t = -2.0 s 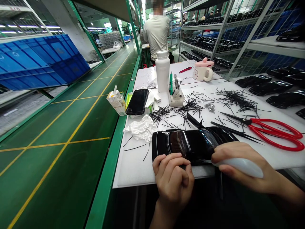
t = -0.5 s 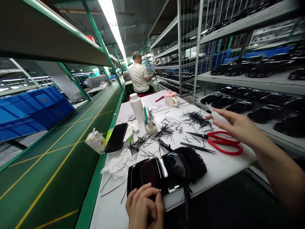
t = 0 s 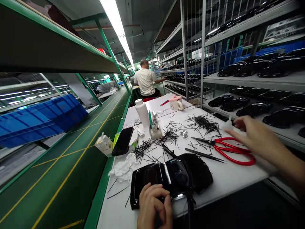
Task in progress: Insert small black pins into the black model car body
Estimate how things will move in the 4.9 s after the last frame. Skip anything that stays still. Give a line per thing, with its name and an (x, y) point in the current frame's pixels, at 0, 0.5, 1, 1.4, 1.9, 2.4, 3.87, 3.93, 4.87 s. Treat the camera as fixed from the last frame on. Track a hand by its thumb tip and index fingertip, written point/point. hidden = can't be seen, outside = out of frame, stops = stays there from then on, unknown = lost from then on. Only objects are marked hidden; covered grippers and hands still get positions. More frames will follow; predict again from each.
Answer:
black tweezers: (204, 155) (218, 142) (206, 171) (202, 169) (203, 171) (204, 185) (206, 188) (206, 188) hidden
left hand: (163, 194)/(167, 219) (165, 197)/(167, 222) (168, 197)/(170, 222) (169, 197)/(170, 223) (164, 201)/(163, 228) (167, 196)/(166, 202) (169, 198)/(168, 206) (168, 198)/(168, 205) (168, 196)/(162, 204)
right hand: (222, 133)/(226, 129) (205, 166)/(204, 157) (185, 188)/(187, 186) (183, 186)/(186, 186) (187, 191)/(188, 191) (187, 195)/(193, 200) (185, 196)/(188, 201) (185, 196)/(188, 201) unknown

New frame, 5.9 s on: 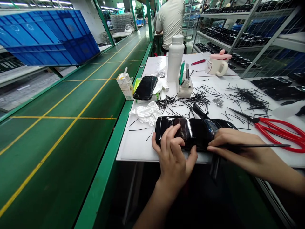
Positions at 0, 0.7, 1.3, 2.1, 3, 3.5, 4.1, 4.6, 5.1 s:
black tweezers: (248, 146) (241, 144) (241, 142) (235, 141) (237, 141) (253, 147) (249, 150) (239, 147) (222, 144)
right hand: (212, 151)/(215, 154) (209, 149)/(212, 152) (208, 148)/(211, 150) (207, 148)/(210, 150) (211, 147)/(209, 149) (219, 149)/(215, 150) (213, 150)/(210, 152) (208, 149)/(206, 150) (204, 147)/(207, 152)

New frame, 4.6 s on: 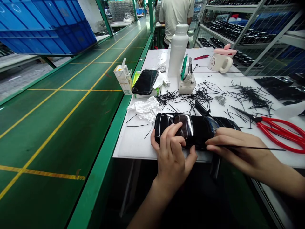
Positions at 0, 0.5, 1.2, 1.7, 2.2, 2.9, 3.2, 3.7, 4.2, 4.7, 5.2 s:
black model car body: (197, 131) (197, 131) (197, 131) (196, 131) (196, 131) (196, 130) (198, 131) (200, 131) (204, 130) stops
black tweezers: (243, 148) (225, 144) (244, 144) (248, 143) (243, 143) (230, 142) (236, 143) (257, 134) (270, 159) (251, 151) (253, 149)
right hand: (210, 148)/(208, 149) (205, 146)/(209, 152) (214, 145)/(212, 150) (213, 145)/(212, 151) (211, 146)/(211, 151) (206, 143)/(210, 150) (208, 142)/(209, 149) (221, 140)/(222, 147) (225, 153)/(234, 154) (220, 145)/(226, 149) (222, 144)/(227, 148)

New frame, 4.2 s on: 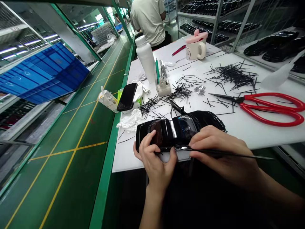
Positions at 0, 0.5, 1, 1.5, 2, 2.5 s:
black tweezers: (226, 153) (212, 148) (212, 146) (217, 144) (215, 149) (217, 155)
right hand: (191, 155)/(195, 155) (185, 148)/(190, 151) (186, 146)/(189, 150) (190, 145)/(193, 149) (189, 152)/(190, 153) (190, 155)/(190, 158)

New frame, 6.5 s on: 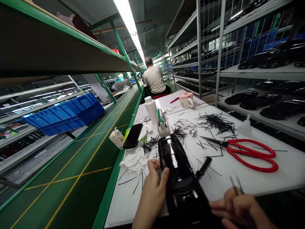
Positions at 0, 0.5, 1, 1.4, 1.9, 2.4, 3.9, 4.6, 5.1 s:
black model car body: (180, 178) (172, 179) (167, 184) (169, 183) (168, 175) (164, 175) (164, 171) stops
black tweezers: hidden hidden (214, 165) (200, 168) (202, 153) (201, 146) (203, 153) stops
left hand: (163, 166)/(161, 167) (181, 216)/(166, 201) (170, 216)/(151, 211) (171, 219)/(154, 213) (167, 205)/(152, 185) (181, 164)/(187, 149) (177, 151)/(174, 146) (179, 152)/(177, 148) (180, 154)/(179, 150)

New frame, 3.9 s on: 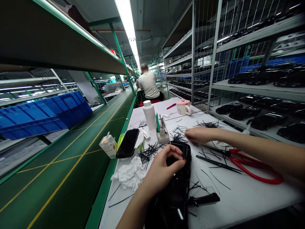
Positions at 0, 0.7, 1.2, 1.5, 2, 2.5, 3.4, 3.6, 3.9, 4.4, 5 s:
small dark pin: hidden hidden hidden hidden hidden hidden (197, 139) (195, 145) (195, 155) (193, 159) (194, 161)
left hand: (186, 162)/(182, 156) (188, 163)/(185, 159) (189, 165)/(187, 160) (189, 164)/(187, 160) (188, 165)/(187, 161) (189, 166)/(188, 161) (189, 164)/(187, 160) (190, 162)/(186, 157) (190, 162)/(186, 157) (193, 163)/(190, 160) (193, 164)/(191, 161)
right hand: (188, 141)/(190, 141) (199, 144)/(197, 144) (204, 142)/(200, 140) (198, 136)/(201, 137) (196, 137)/(195, 138) (199, 143)/(198, 144) (196, 137)/(199, 140) (195, 144)/(198, 145) (199, 159)/(198, 153) (196, 161)/(197, 157) (196, 164)/(194, 162)

